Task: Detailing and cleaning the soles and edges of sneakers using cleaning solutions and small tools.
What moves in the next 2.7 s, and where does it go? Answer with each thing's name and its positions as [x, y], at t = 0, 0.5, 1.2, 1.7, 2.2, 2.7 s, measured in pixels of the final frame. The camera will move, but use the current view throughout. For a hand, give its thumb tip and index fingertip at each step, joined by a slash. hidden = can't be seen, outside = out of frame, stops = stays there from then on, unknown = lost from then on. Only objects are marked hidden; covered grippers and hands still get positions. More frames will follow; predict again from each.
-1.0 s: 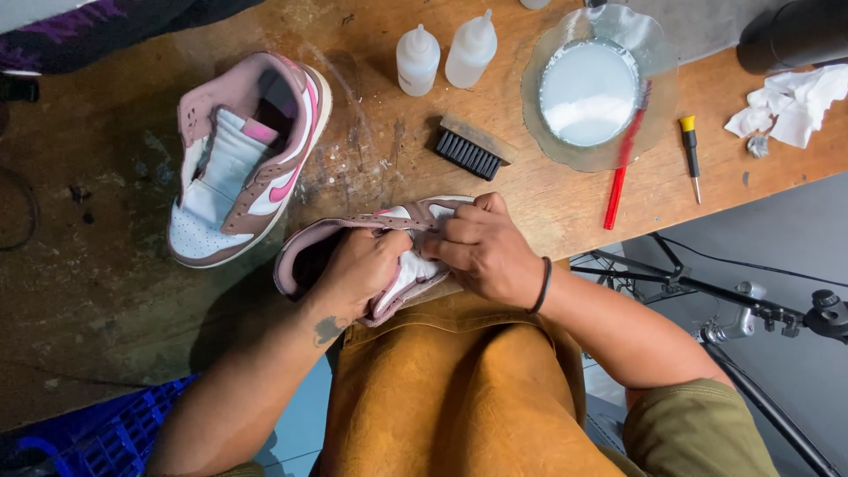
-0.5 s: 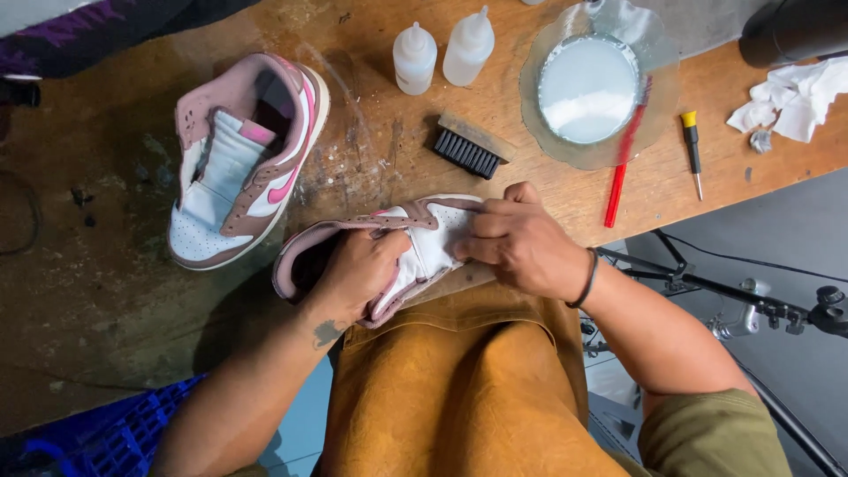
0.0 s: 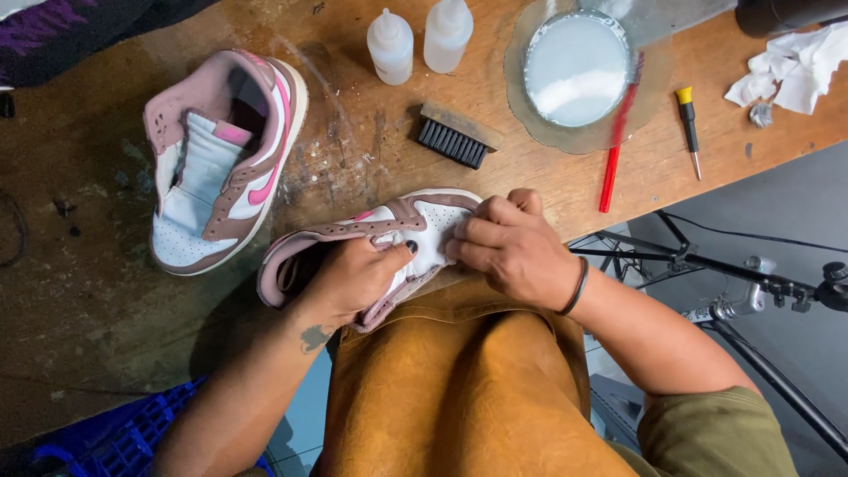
left hand: [414, 243]/[424, 234] [420, 219]/[424, 223] [452, 252]/[431, 234] [433, 238]/[423, 227] [433, 237]/[429, 224] [421, 237]/[433, 229]
right hand: [453, 247]/[452, 253] [464, 246]/[450, 248] [460, 236]/[454, 233] [453, 249]/[453, 244] [446, 243]/[445, 245] [451, 257]/[453, 258]

